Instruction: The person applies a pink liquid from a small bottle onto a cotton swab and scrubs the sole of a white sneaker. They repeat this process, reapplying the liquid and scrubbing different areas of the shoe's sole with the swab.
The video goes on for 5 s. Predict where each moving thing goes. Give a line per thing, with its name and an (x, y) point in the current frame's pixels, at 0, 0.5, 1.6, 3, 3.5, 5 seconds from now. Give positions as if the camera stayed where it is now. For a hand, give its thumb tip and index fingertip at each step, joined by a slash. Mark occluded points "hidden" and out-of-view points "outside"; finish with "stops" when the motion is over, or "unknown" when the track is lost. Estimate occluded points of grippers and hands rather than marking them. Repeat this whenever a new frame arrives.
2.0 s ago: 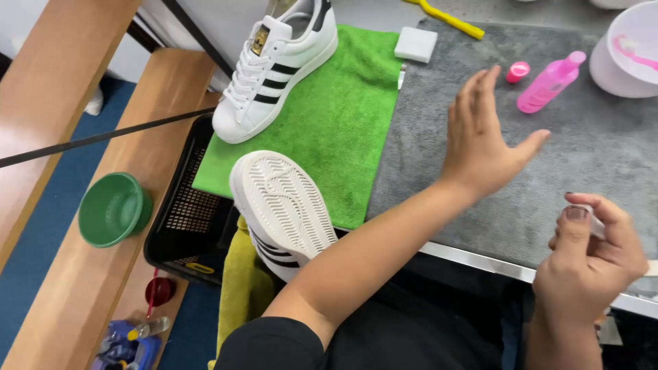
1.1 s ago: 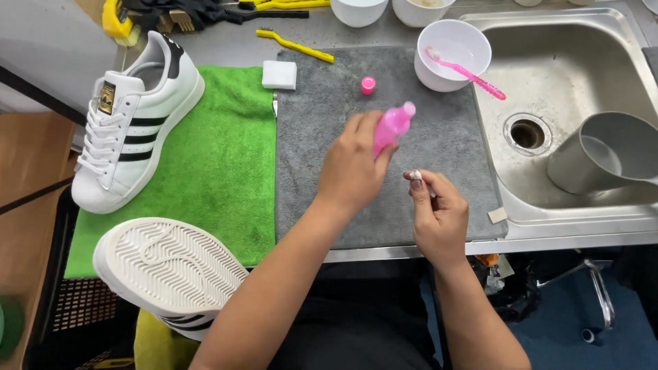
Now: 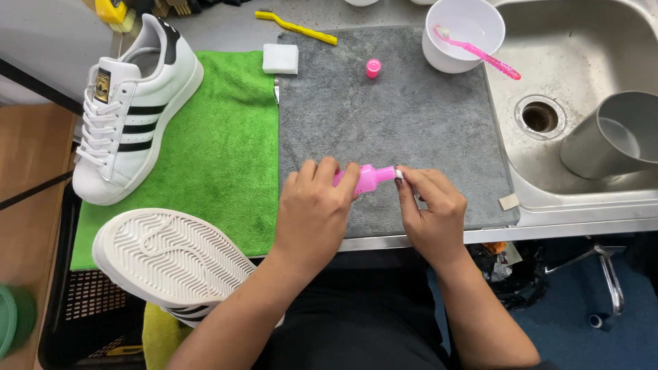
small pink bottle: (362, 179) (364, 172) (195, 251) stops
white sneaker with black stripes: (173, 263) (173, 263) (171, 275) (146, 312) (137, 309) (129, 322)
small white cotton wad: (399, 174) (403, 172) (137, 242) (155, 271) (110, 279) (201, 248)
left hand: (358, 189)/(354, 167) (359, 191)/(351, 163) (72, 223)/(142, 214) (20, 284)/(107, 256) (25, 281)/(111, 252) (3, 304)/(89, 274)
right hand: (400, 177)/(395, 167) (405, 176)/(400, 167) (143, 248)/(142, 247) (170, 272)/(159, 272) (119, 280)/(123, 275) (199, 247)/(188, 211)

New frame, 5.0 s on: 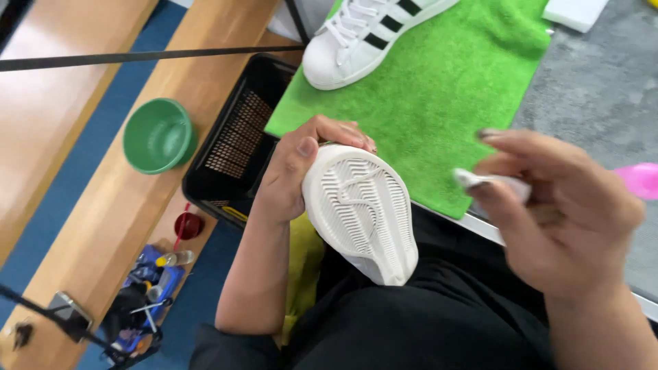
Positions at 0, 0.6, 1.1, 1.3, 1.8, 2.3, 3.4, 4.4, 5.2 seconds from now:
white sneaker with black stripes: (362, 213) (339, 223) (337, 222) (345, 218) (371, 217) (382, 225) (388, 222) (407, 223) (411, 217)
small white cotton wad: (483, 183) (411, 220) (358, 217) (349, 211) hidden hidden hidden (440, 200) hidden
left hand: (313, 139)/(360, 149) (272, 158)/(319, 163) (292, 169)/(344, 156) (313, 165)/(356, 155) (357, 161)/(387, 152) (385, 161)/(409, 151) (383, 154)/(407, 155) (393, 156)/(420, 157) (398, 163)/(424, 159)
right hand: (478, 180)/(500, 138) (422, 227)/(411, 211) (378, 223)/(366, 219) (369, 219)/(360, 211) (404, 198)/(398, 219) (442, 215)/(437, 227) (426, 213)/(427, 235) (447, 202)/(446, 200) (431, 212)/(433, 228)

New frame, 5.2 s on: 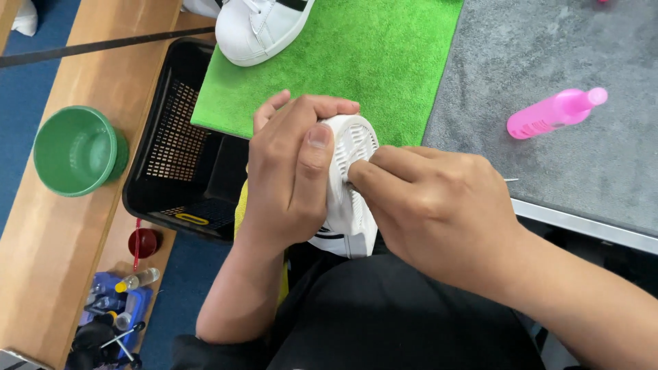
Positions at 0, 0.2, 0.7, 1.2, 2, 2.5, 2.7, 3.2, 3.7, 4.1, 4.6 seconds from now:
white sneaker with black stripes: (347, 187) (345, 189) (366, 195) (348, 201) (338, 191) (343, 184) (342, 185) (320, 183) (282, 186) (277, 188) (279, 192)
small white cotton wad: hidden hidden hidden (380, 194) (356, 204) (341, 209) (335, 212) (355, 192) (305, 202) (297, 202) hidden
left hand: (318, 129)/(353, 121) (320, 126)/(350, 116) (350, 153)/(375, 139) (303, 149)/(343, 134) (311, 144)/(346, 136) (316, 134)/(350, 130) (313, 135)/(348, 131) (262, 138)/(310, 129) (211, 136)/(265, 134) stops
right hand: (373, 178)/(377, 194) (393, 170)/(384, 198) (411, 179)/(413, 197) (395, 201)/(389, 188) (364, 200)/(372, 208) (352, 212)/(365, 214) (352, 207)/(347, 220) (375, 188)/(364, 187) (317, 211)/(309, 201) (312, 207)/(306, 203) (334, 201)/(307, 183)

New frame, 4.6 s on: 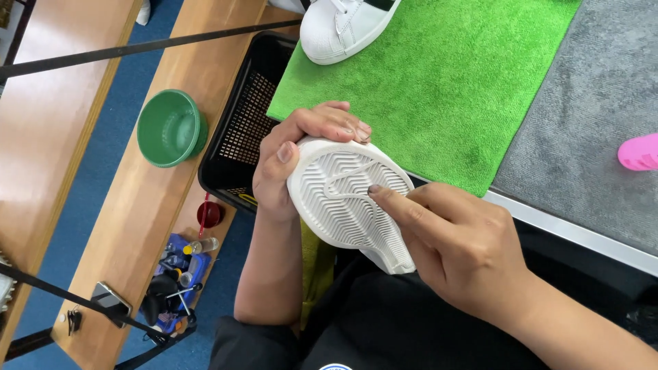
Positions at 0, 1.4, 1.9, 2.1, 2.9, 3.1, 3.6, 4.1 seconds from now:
white sneaker with black stripes: (350, 200) (388, 199) (389, 200) (388, 193) (394, 194) (393, 196) (399, 198) (401, 200)
small white cotton wad: hidden (397, 174) (403, 176) (414, 170) (410, 173) (409, 174) (406, 175) hidden
left hand: (294, 144)/(347, 141) (362, 140)/(407, 131) (360, 141)/(401, 136) (347, 131)/(390, 127) (367, 136)/(408, 126) (363, 138)/(405, 130) (374, 135)/(414, 131) (377, 131)/(413, 128)
right hand: (400, 214)/(376, 193) (440, 181)/(431, 200) (414, 178)/(411, 178) (431, 170)/(425, 166) (445, 157)/(435, 181) (439, 169)/(440, 193) (416, 174)/(413, 182) (445, 155)/(431, 170)

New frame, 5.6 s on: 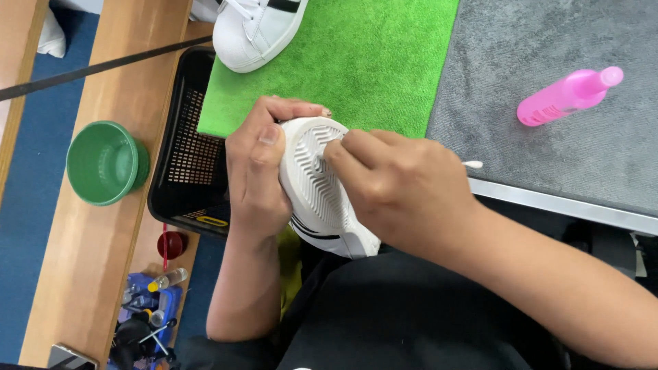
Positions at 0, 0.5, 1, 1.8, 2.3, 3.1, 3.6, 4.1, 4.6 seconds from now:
white sneaker with black stripes: (321, 187) (326, 191) (326, 190) (327, 167) (314, 156) stops
small white cotton wad: (322, 151) hidden hidden (448, 170) (444, 212) (452, 217) (442, 225) (448, 233) (438, 225)
left hand: (273, 131)/(314, 119) (270, 134)/(318, 125) (271, 132)/(319, 122) (273, 72)/(307, 37) (450, 255)/(431, 203) (437, 220)/(431, 214) (425, 221)/(418, 214) (429, 236)/(432, 229) (416, 215)/(427, 199)
right hand: (357, 157)/(351, 169) (335, 173)/(344, 179) (362, 169)/(354, 178) (453, 181)/(440, 171) (437, 221)/(441, 208) (449, 218)/(456, 218) (451, 226)/(454, 223) (425, 235)/(427, 227) (430, 233)/(416, 236)

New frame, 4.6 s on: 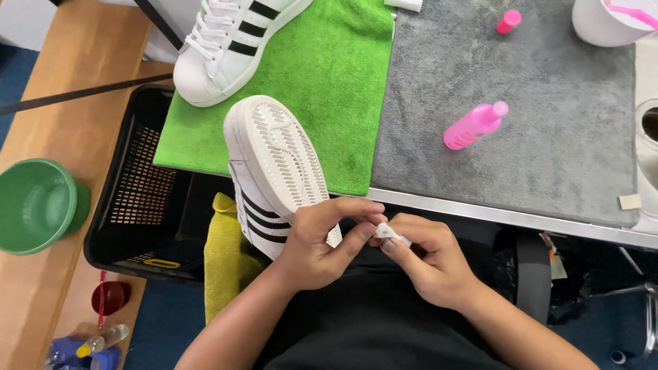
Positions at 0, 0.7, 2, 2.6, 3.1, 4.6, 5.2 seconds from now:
small pink bottle: (474, 125) (474, 125) (474, 140) (441, 176) (432, 172) (467, 132) (469, 137)
small white cotton wad: (390, 233) (388, 224) (398, 180) (402, 169) (402, 161) (402, 163) (403, 173)
left hand: (370, 225)/(378, 210) (382, 222)/(383, 209) (390, 173)/(386, 168) (402, 179)/(403, 161) (402, 175)/(408, 157) (398, 173)/(395, 140) (401, 181)/(394, 167)
right hand: (384, 241)/(373, 247) (395, 226)/(379, 215) (452, 148)/(470, 123) (437, 180)/(441, 159) (439, 187)/(440, 157) (451, 143)/(468, 119) (487, 180)/(500, 146)

